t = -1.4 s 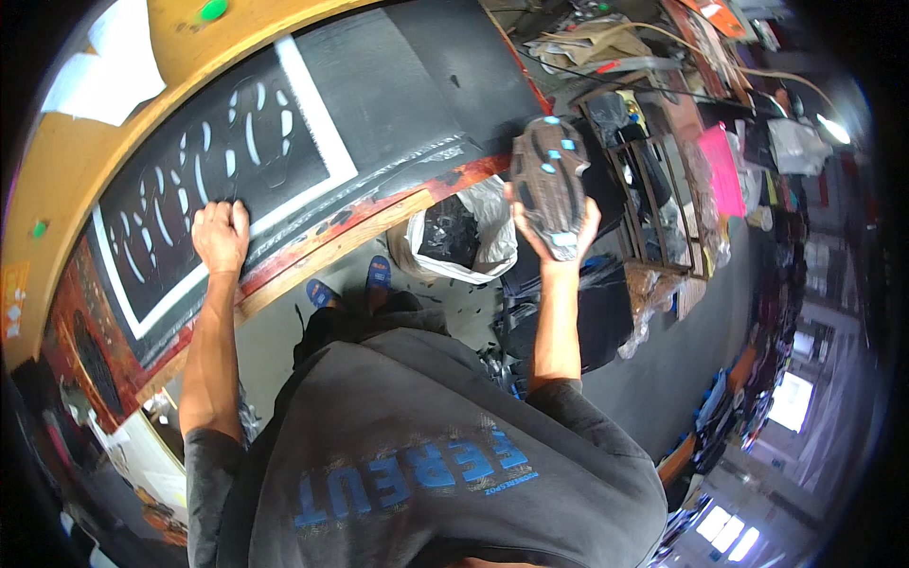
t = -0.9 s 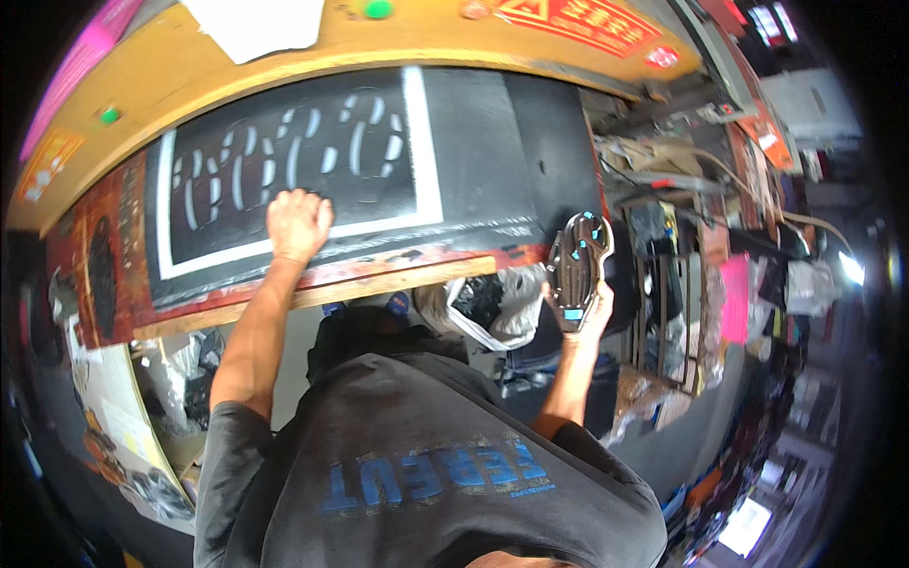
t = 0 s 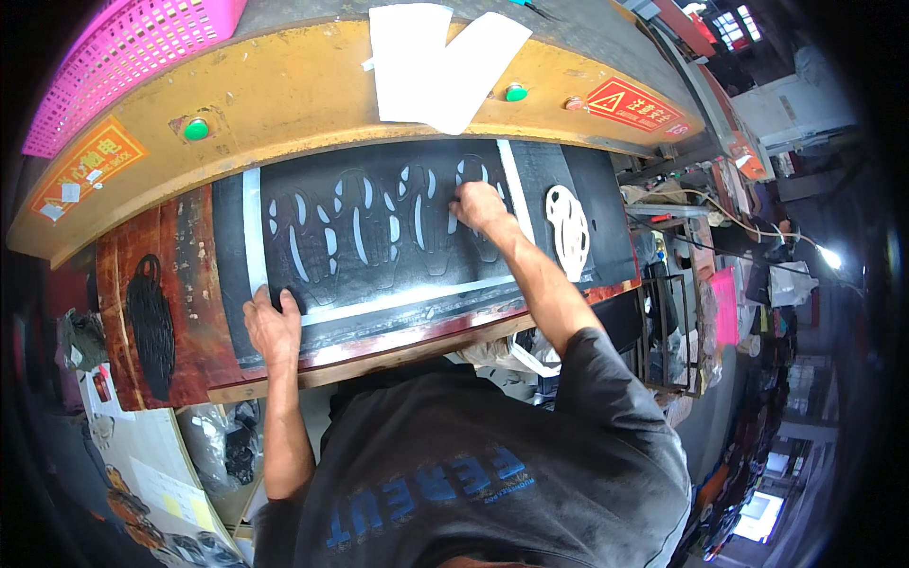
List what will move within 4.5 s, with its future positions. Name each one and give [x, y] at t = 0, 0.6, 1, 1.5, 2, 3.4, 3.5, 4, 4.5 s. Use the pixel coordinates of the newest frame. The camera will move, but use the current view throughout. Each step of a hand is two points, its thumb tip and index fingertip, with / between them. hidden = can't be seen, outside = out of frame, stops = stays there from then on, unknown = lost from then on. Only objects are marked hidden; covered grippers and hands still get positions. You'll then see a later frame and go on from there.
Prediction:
black die-cut sheet: [384, 223] [384, 223] [384, 223] [384, 223] [384, 223] [388, 214] [388, 212] [392, 247] [391, 240]
black slotted cut-out shoe piece: [295, 239] [295, 239] [295, 239] [295, 239] [295, 239] [295, 239] [295, 239] [295, 239] [314, 293]
left hand: [284, 293]/[261, 287] [289, 293]/[265, 281] [285, 294]/[262, 281] [412, 254]/[418, 240] [416, 239]/[421, 223] [286, 274]/[263, 279] [284, 265]/[257, 274] [292, 328]/[297, 326] [296, 324]/[320, 325]
right hand: [454, 207]/[461, 202] [459, 197]/[459, 193] [489, 174]/[483, 180] [476, 255]/[472, 240] [432, 253]/[438, 242] [502, 243]/[519, 242] [508, 237]/[520, 239] [521, 286]/[525, 279] [357, 347]/[330, 316]

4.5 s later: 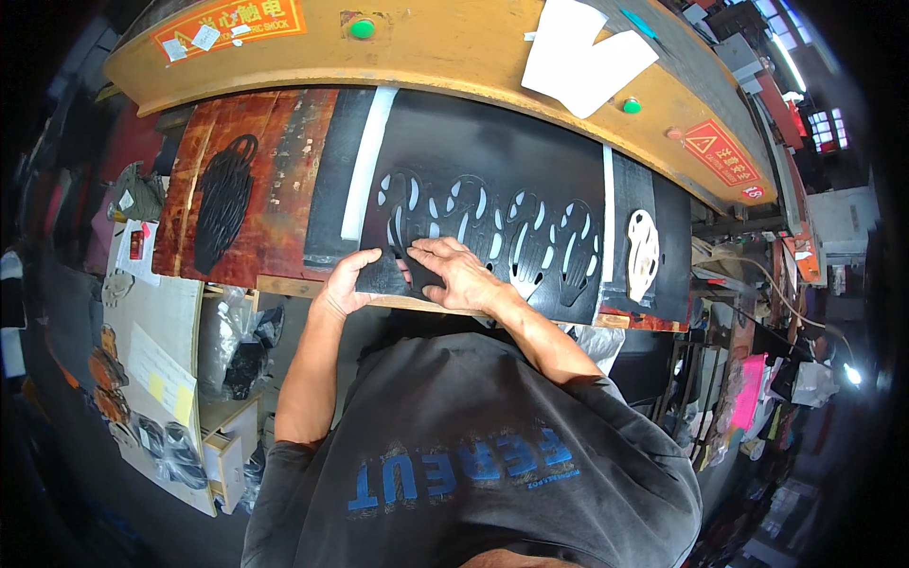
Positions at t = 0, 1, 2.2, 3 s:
black slotted cut-out shoe piece: [403, 227] [424, 226] [388, 355] [471, 210]
left hand: [377, 248]/[399, 258] [424, 257]/[428, 265] [382, 187]/[371, 207] [447, 250]/[444, 260]
right hand: [428, 290]/[414, 252] [437, 191]/[438, 201] [428, 367]/[422, 365] [482, 268]/[474, 255]

